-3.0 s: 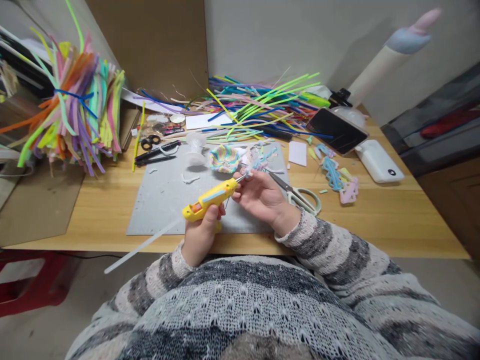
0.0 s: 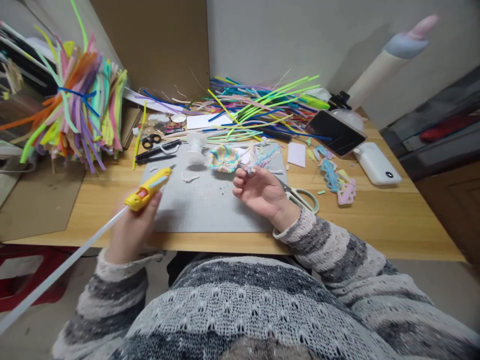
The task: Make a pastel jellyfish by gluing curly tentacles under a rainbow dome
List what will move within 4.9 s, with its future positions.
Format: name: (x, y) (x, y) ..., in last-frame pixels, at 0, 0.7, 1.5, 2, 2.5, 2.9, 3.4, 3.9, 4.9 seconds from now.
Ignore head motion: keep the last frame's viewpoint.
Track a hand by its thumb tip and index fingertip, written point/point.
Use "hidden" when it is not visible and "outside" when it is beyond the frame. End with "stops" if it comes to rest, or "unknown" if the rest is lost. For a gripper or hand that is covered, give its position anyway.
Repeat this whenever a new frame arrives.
yellow hot glue gun: (149, 189) (118, 196) stops
bunch of curly pastel tentacles: (261, 158) (256, 157) (257, 161) (244, 198) (244, 201) stops
ruffled pastel rainbow dome: (223, 158) (223, 158) (231, 197) (222, 206) stops
left hand: (160, 197)/(157, 201) (166, 202)/(154, 188) (224, 206)/(221, 207) (219, 219)/(223, 214) stops
right hand: (254, 167)/(254, 175) (242, 171)/(247, 173) (240, 178)/(242, 174) (233, 210)/(233, 201) (233, 211)/(234, 203) (234, 209)/(232, 203) stops

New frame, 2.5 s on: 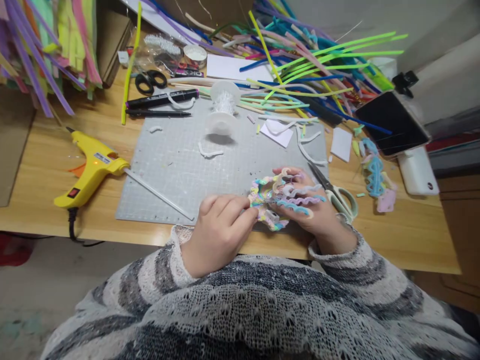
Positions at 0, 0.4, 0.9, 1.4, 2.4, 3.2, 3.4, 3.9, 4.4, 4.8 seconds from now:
bunch of curly pastel tentacles: (291, 197) (291, 197) (290, 198) (288, 198) (285, 197) (280, 203) (277, 203) (293, 202) (284, 194) (279, 197)
ruffled pastel rainbow dome: (269, 203) (267, 202) (266, 202) (265, 202) (266, 201) (272, 203) (274, 202) (315, 207) (300, 206) (279, 206)
left hand: (254, 219)/(256, 213) (252, 219)/(256, 212) (252, 219)/(255, 212) (252, 219)/(256, 212) (252, 218)/(256, 212) (254, 215)/(256, 207) (255, 211)/(257, 196) (273, 202)/(285, 180) (278, 196)/(289, 179) (256, 186)/(271, 165)
right hand: (271, 206)/(273, 197) (272, 204)/(271, 196) (273, 204)/(271, 197) (272, 204)/(271, 198) (271, 202)/(272, 194) (272, 206)/(270, 198) (273, 206)/(272, 197) (292, 221)/(297, 174) (282, 209)/(281, 206) (282, 208)/(279, 205)

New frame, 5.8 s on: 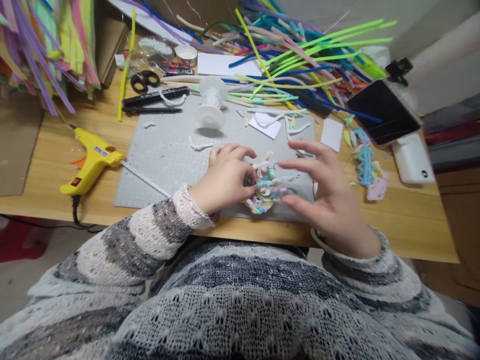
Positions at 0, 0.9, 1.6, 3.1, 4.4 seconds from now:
bunch of curly pastel tentacles: (270, 185) (263, 181) (261, 181) (259, 188) (257, 189)
right hand: (281, 190)/(277, 168) (269, 188)/(256, 167) (272, 188)/(256, 173) (269, 192)/(253, 172) (266, 192)/(251, 174)

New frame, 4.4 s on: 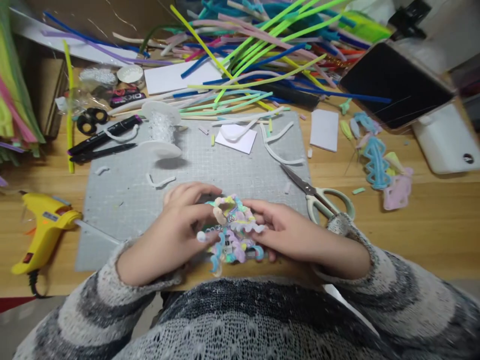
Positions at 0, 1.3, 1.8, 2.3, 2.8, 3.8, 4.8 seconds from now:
bunch of curly pastel tentacles: (231, 229) (222, 201) (203, 216) (201, 209) (204, 208) (200, 203) (215, 212)
ruffled pastel rainbow dome: (235, 232) (229, 204) (228, 210) (229, 210) (225, 208) stops
left hand: (219, 228)/(223, 223) (212, 218)/(215, 189) (216, 220)/(214, 204) (223, 212)/(218, 195) (219, 207)/(215, 197) (216, 201)/(214, 191) (219, 203)/(218, 202)
right hand: (241, 234)/(226, 206) (253, 175)/(215, 178) (243, 196)/(225, 173) (247, 191)/(217, 175) (242, 202)/(226, 198) (241, 203)/(233, 189) (243, 206)/(233, 183)

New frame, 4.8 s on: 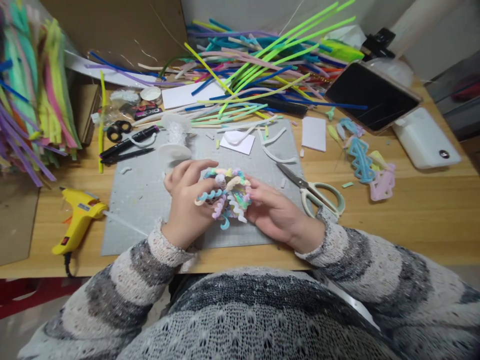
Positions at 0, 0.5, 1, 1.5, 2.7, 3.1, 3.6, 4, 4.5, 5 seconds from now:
bunch of curly pastel tentacles: (221, 200) (222, 200) (221, 199) (218, 199) (219, 200) (219, 200) (219, 200) (218, 200) (222, 184) (224, 181)
ruffled pastel rainbow dome: (229, 194) (230, 192) (229, 192) (229, 191) (230, 191) (230, 191) (230, 191) (229, 191) (228, 184) (230, 180)
left hand: (223, 193)/(223, 192) (220, 192)/(223, 191) (223, 192)/(223, 188) (223, 192)/(224, 187) (222, 193)/(222, 189) (222, 194)/(222, 190) (222, 194)/(222, 189) (223, 194)/(222, 188) (214, 197)/(215, 170) (199, 178)/(194, 179)
right hand: (243, 192)/(235, 176) (241, 193)/(234, 176) (242, 190)/(236, 175) (242, 190)/(237, 175) (243, 191)/(235, 176) (244, 192)/(235, 176) (243, 191)/(234, 176) (242, 191)/(235, 176) (246, 181)/(240, 168) (248, 178)/(243, 165)

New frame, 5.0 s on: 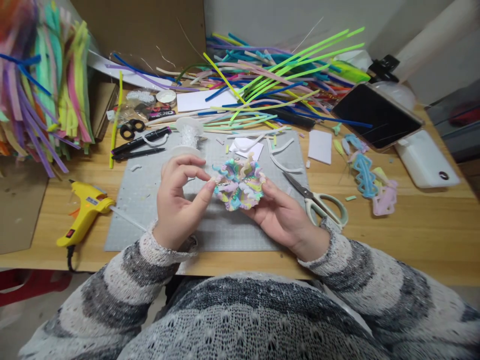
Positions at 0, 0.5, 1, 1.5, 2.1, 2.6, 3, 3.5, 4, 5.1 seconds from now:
bunch of curly pastel tentacles: (235, 185) (239, 182) (233, 184) (242, 180) (236, 184) (236, 187) (245, 202) (252, 214) (251, 188) (246, 187)
ruffled pastel rainbow dome: (240, 185) (244, 181) (239, 185) (248, 177) (239, 185) (239, 189) (241, 200) (245, 206) (240, 186) (239, 200)
left hand: (212, 180)/(208, 181) (208, 178)/(206, 179) (208, 183)/(207, 180) (220, 196)/(219, 197) (213, 194)/(213, 187) (199, 180)/(197, 163) (220, 184)/(224, 171) (229, 202)/(238, 180) (222, 195)/(225, 173) (228, 201)/(238, 185)
right hand: (258, 184)/(253, 171) (264, 181)/(256, 171) (259, 185)/(253, 173) (268, 177)/(259, 168) (260, 185)/(256, 172) (261, 179)/(250, 175) (261, 176)/(241, 181) (262, 176)/(243, 183) (267, 180)/(257, 165) (264, 177)/(254, 173)

